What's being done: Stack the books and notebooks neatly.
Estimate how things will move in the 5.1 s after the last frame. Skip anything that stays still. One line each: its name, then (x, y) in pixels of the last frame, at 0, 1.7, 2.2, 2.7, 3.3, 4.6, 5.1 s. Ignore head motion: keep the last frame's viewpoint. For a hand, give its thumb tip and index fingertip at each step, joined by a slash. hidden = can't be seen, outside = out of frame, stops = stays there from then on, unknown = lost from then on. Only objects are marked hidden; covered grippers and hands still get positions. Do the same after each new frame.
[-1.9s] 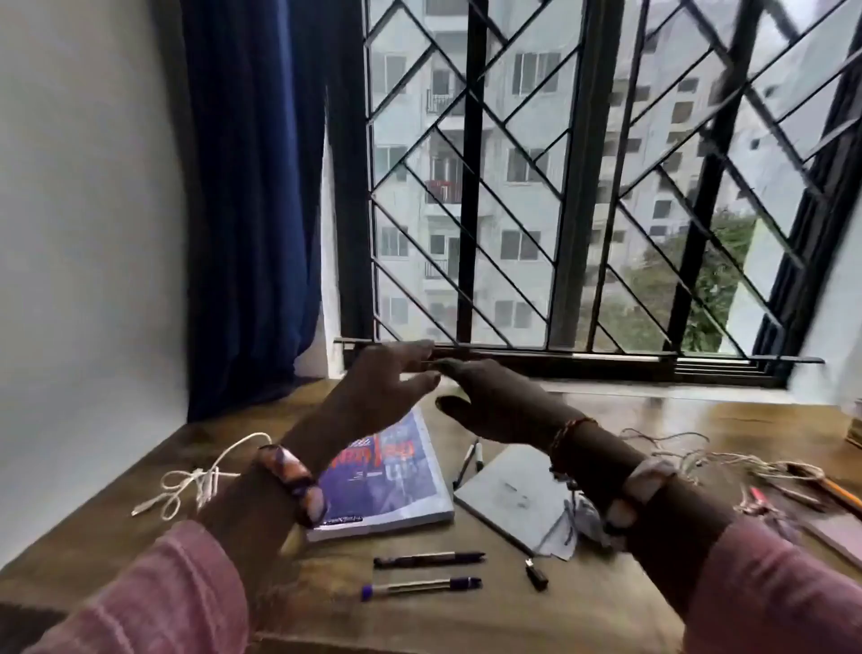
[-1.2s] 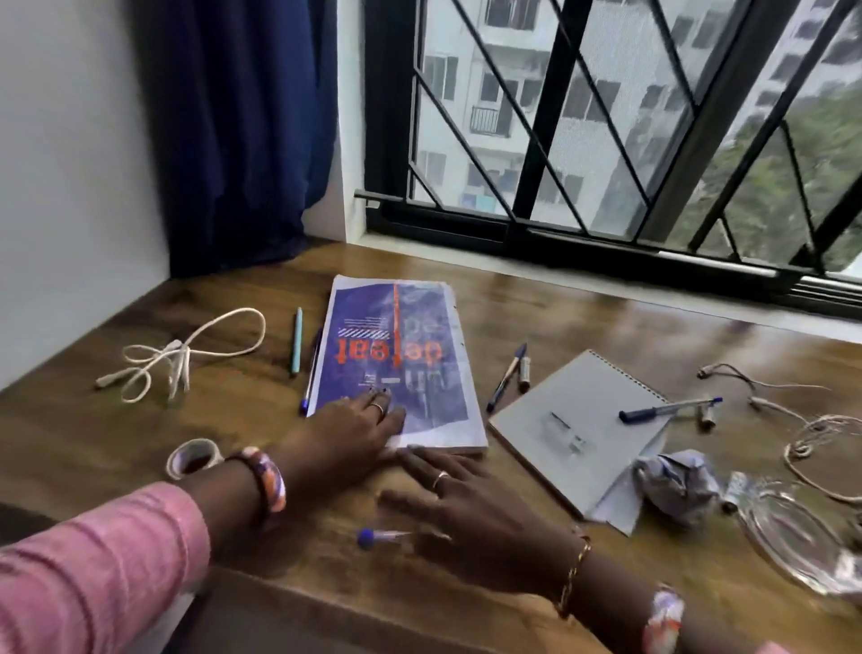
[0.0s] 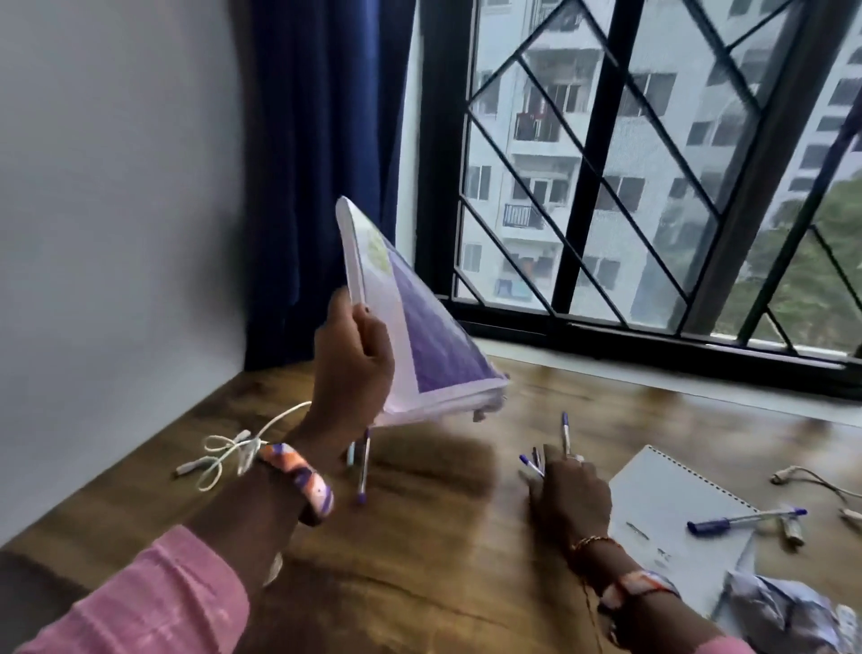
purple paperback book: (418, 337) (448, 473) (449, 469) (451, 465) (428, 512) hidden hidden
clear ballpoint pen with blue cap: (535, 469) (524, 538) (524, 538) (524, 538) (524, 538) hidden hidden
dark ballpoint pen with blue grip: (540, 461) (586, 499) stops
left hand: (361, 303)/(374, 304) (455, 490)/(431, 463) unknown
right hand: (529, 467)/(544, 453) (490, 464)/(479, 455) unknown

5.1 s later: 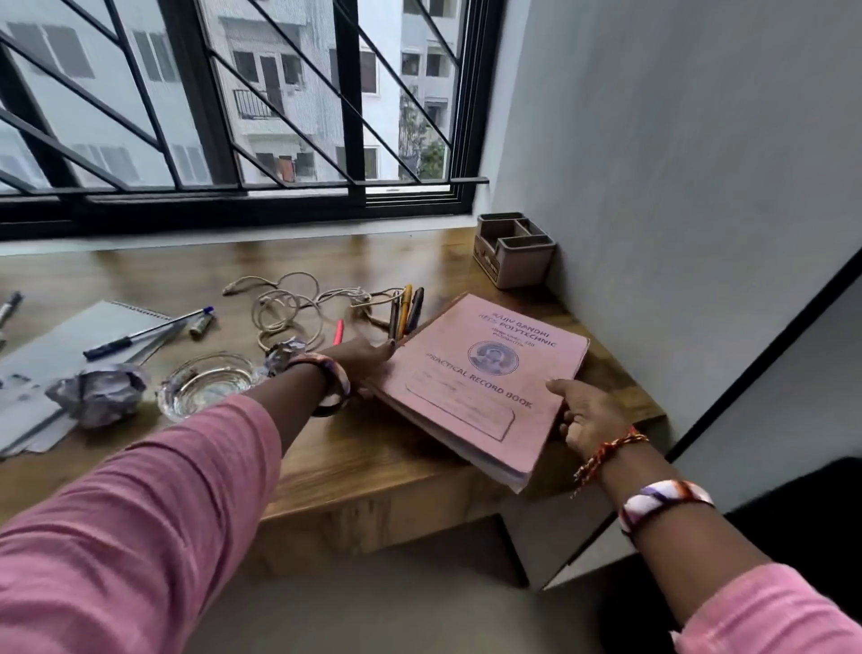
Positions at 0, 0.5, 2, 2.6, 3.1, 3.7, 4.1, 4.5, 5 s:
pink record book: (482, 380) (442, 278) outside outside outside stops
spiral notepad with black cover and white back: (67, 371) (67, 371) (67, 371) (67, 371) (67, 371) (99, 378) (28, 291) outside outside
blue pen with gray barrel: (148, 333) (148, 333) (148, 333) (148, 333) (148, 333) (209, 303) (220, 282) (228, 297) (228, 297)
crumpled paper ball: (98, 394) (98, 394) (98, 394) (98, 394) (98, 394) (238, 348) (241, 354) (239, 339) (239, 339)
left hand: (398, 343)/(378, 371) (353, 271)/(329, 285) outside outside outside (106, 346)/(85, 342) (3, 239)/(9, 239) outside unknown
right hand: (535, 380)/(542, 378) (522, 284)/(513, 266) outside outside outside (164, 337)/(160, 337) (190, 317)/(173, 314) (111, 280)/(119, 276) unknown

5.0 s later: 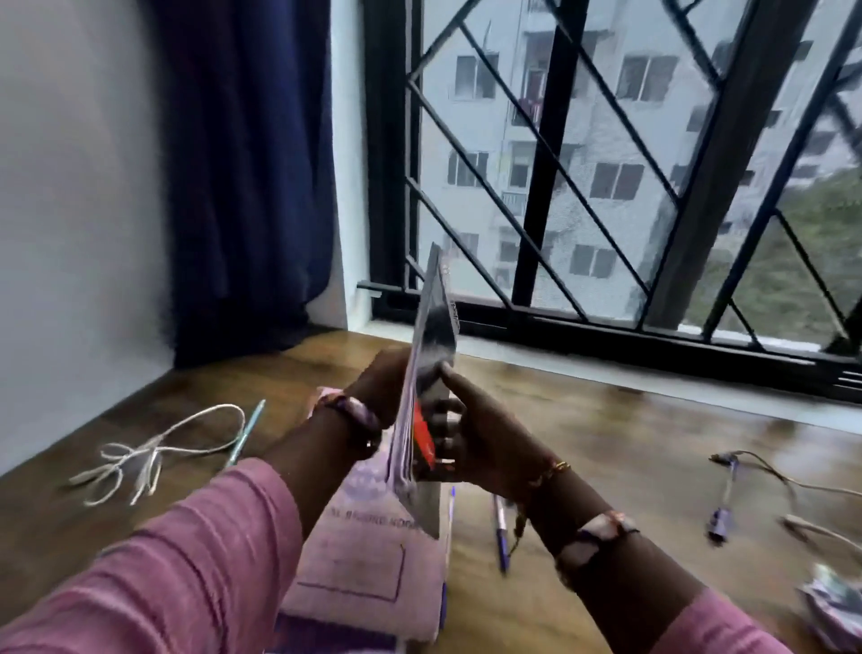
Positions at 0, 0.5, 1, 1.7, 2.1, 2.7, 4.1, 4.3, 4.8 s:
pink record book: (370, 546) (370, 546) (370, 546) (370, 546) (350, 546) (344, 566) (354, 564) (355, 568) (349, 569)
spiral notepad with black cover and white back: (454, 436) (328, 446) (324, 464) (325, 464) (328, 465) (326, 472) stops
clear ballpoint pen with blue cap: (447, 566) (447, 566) (447, 566) (447, 566) (447, 566) (447, 566) (442, 574) (478, 548) (484, 533)

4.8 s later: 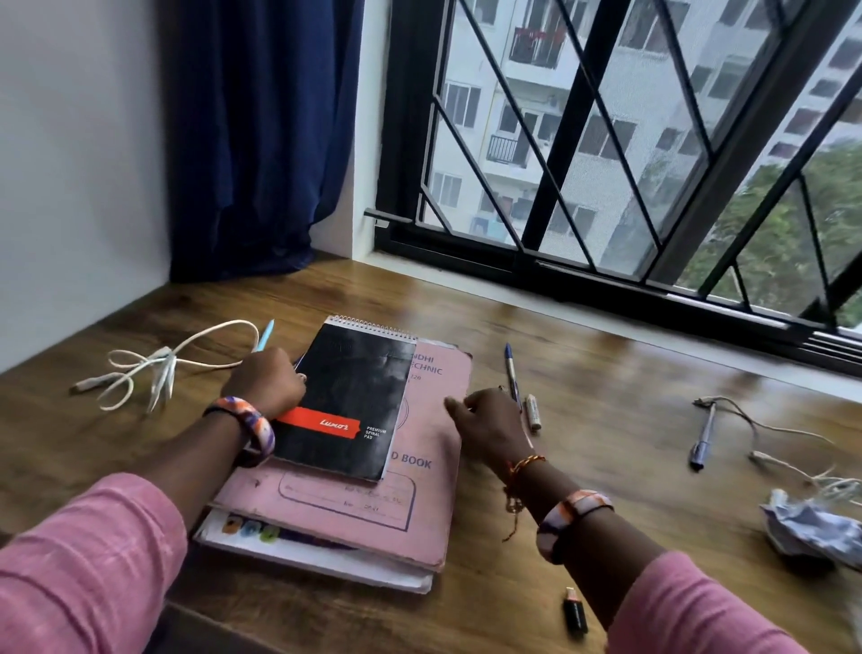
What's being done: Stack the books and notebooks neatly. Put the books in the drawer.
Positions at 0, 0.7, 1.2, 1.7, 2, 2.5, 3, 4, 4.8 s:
pink record book: (377, 479) (368, 476) (404, 435) stops
left hand: (299, 374)/(280, 381) (305, 369)/(289, 378) (299, 371)/(291, 377) (417, 455)/(420, 451) outside outside outside unknown
right hand: (449, 398)/(462, 425) (410, 407)/(415, 385) (373, 428)/(386, 426) (447, 510)/(441, 470) outside outside outside unknown

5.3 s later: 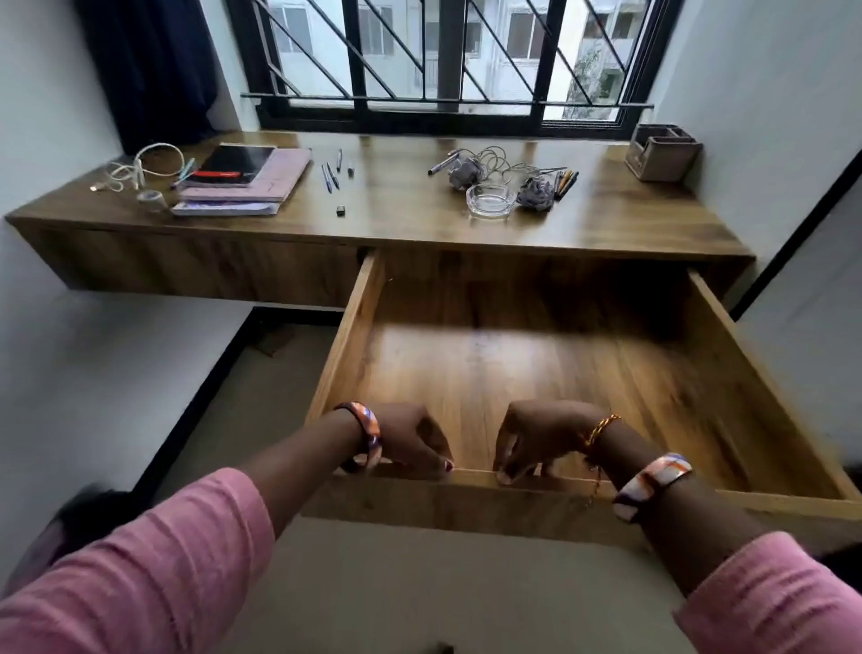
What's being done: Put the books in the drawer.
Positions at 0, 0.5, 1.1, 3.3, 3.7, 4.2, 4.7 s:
purple paperback book: (226, 208) (226, 208) (226, 208) (344, 344) (454, 436) (428, 460) (436, 314)
pink record book: (267, 178) (267, 178) (267, 178) (391, 288) (481, 377) (454, 391) (458, 407)
spiral notepad with black cover and white back: (232, 164) (232, 164) (232, 164) (349, 231) (432, 341) (411, 358) (405, 388)
left hand: (432, 468)/(426, 460) (342, 286)/(348, 295) (185, 191)/(182, 185) (307, 222)/(320, 229) (409, 344)/(398, 353) (380, 382)/(366, 377) (376, 446)/(359, 416)
right hand: (512, 472)/(504, 468) (350, 299)/(351, 306) (249, 225)/(259, 224) (415, 279)/(412, 295) (520, 374)/(516, 395) (485, 418)/(487, 406) (491, 451)/(493, 443)

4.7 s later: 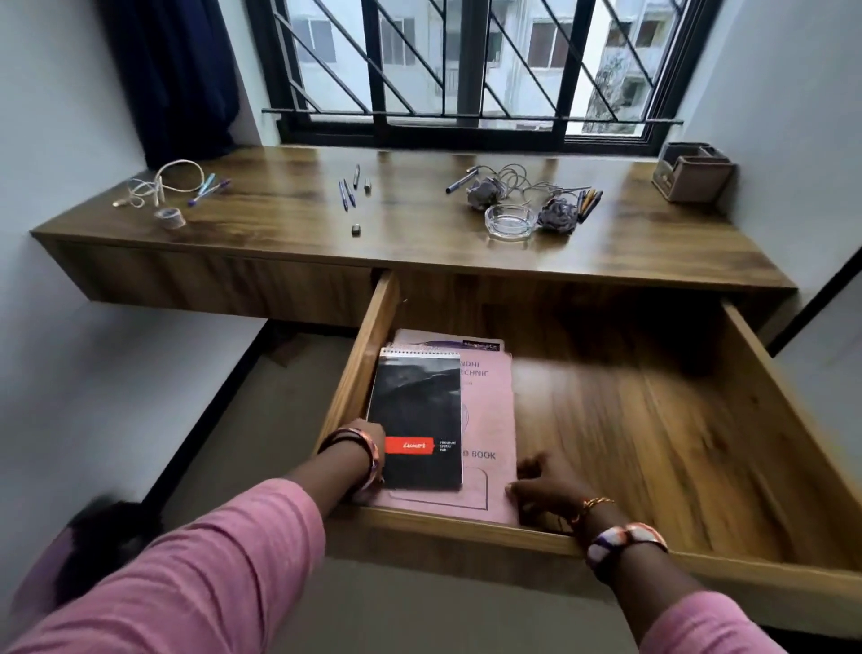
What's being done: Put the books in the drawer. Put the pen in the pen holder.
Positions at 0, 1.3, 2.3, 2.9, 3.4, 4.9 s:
pink record book: (471, 442) (482, 380) (482, 380) hidden hidden hidden
spiral notepad with black cover and white back: (416, 419) (431, 381) (431, 381) hidden hidden hidden
wooden drawer: (586, 438) (576, 427) (561, 340) (556, 302) (572, 280) hidden
slim black pen: (591, 205) (591, 205) (591, 205) (591, 205) (591, 205) (738, 113)
black marker pen: (578, 200) (578, 200) (578, 200) (578, 200) (578, 200) (705, 103)
left hand: (384, 484)/(368, 449) (391, 510)/(374, 493) (435, 304)/(432, 234) (417, 289)/(424, 267) (460, 264)/(443, 252) (708, 118)/(703, 118)
right hand: (506, 494)/(508, 484) (488, 538)/(486, 509) (494, 340)/(503, 271) (491, 281)/(496, 262) (513, 261)/(520, 268) (734, 115)/(734, 114)

